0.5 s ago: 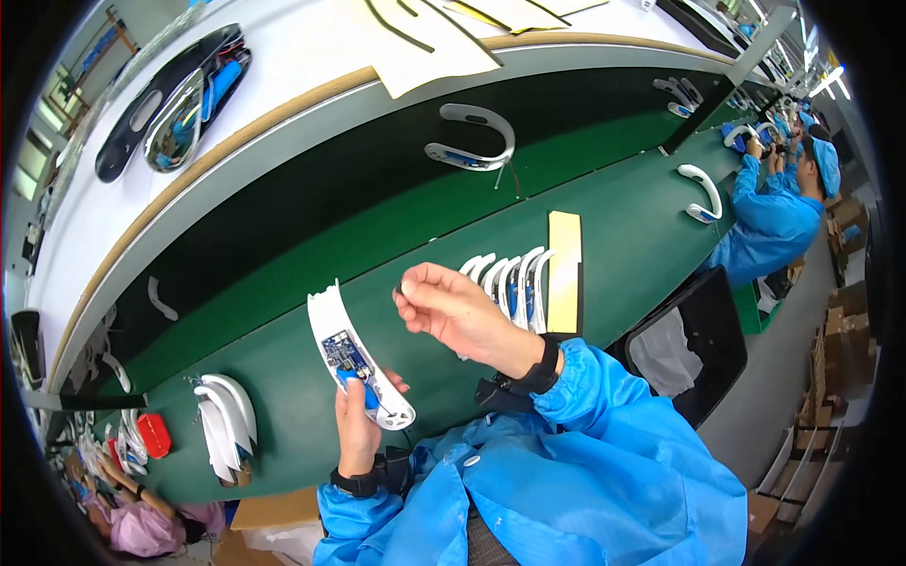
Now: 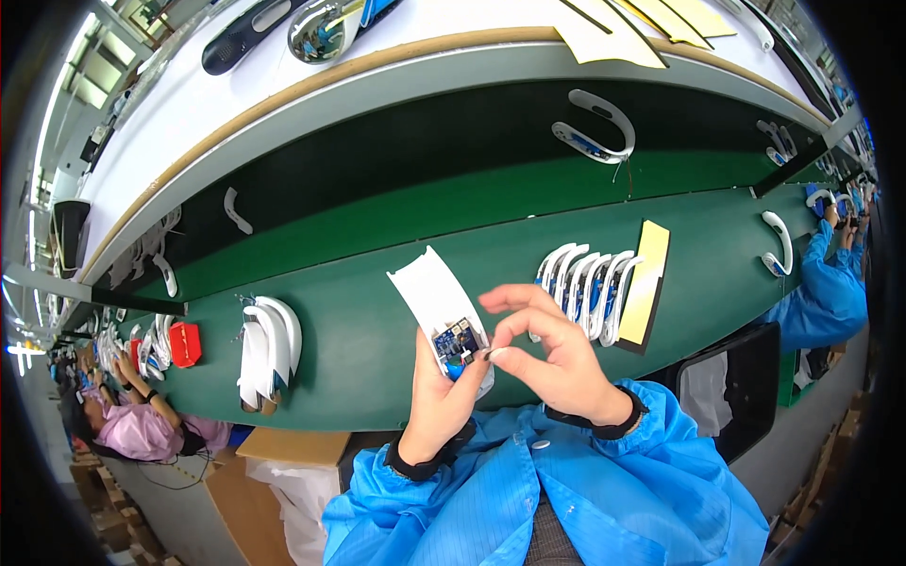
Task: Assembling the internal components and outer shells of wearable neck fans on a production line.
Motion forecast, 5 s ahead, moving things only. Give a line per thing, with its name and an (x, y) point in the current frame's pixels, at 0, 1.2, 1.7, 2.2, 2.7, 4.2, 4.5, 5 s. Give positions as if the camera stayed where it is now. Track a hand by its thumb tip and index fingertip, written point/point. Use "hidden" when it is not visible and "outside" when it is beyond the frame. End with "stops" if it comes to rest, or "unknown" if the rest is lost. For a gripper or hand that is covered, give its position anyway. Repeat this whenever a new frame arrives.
white neck fan body with circuit board: (446, 320) (450, 312) (464, 301) (387, 330) (436, 329) (524, 369) (499, 350) hidden
white curved outer shell cover: (287, 325) (287, 325) (287, 325) (287, 325) (283, 312) (417, 382) (390, 374) hidden
small black foam pad: (486, 354) (460, 362) hidden hidden hidden hidden hidden hidden
left hand: (483, 354)/(455, 313) (493, 355)/(458, 304) (468, 327)/(458, 284) (371, 338)/(384, 326) (302, 325)/(270, 305) (421, 357)/(421, 332) (395, 329)/(408, 323) (363, 205)/(350, 198)
right hand: (497, 354)/(499, 346) (471, 364)/(474, 352) (491, 314)/(495, 263) outside/(301, 485) (428, 324)/(422, 282) (485, 339)/(488, 305) (465, 335)/(474, 325) (524, 182)/(534, 179)

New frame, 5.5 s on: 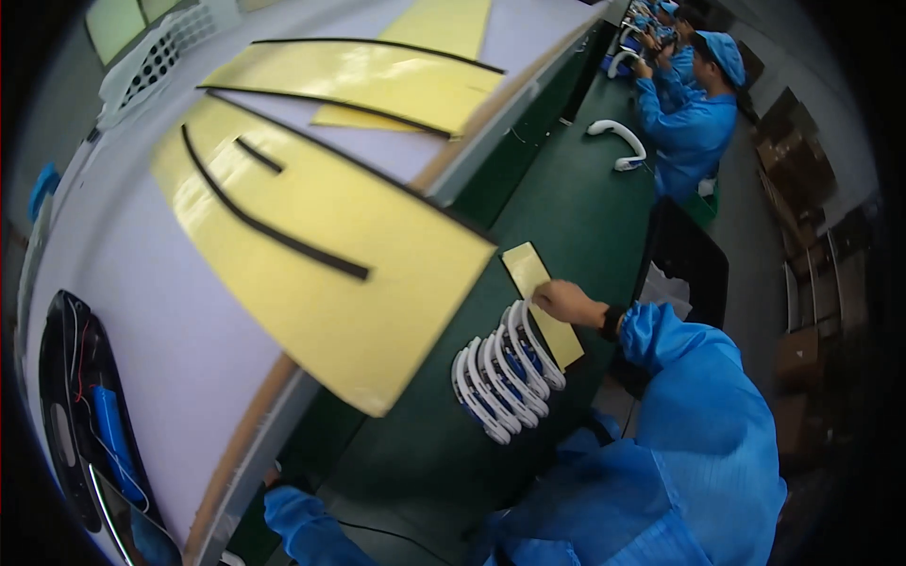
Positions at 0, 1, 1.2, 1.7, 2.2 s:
white neck fan body with circuit board: hidden (488, 565) outside outside outside
small black foam pad: hidden (534, 484) (502, 554) outside outside
left hand: (252, 455)/(244, 454) (487, 512)/(452, 504) (497, 530)/(445, 529) (503, 543)/(453, 544) (504, 539)/(454, 540)
right hand: (531, 304)/(531, 303) (544, 476)/(541, 471) (513, 547)/(509, 541) outside/(498, 564) (502, 560)/(490, 557)

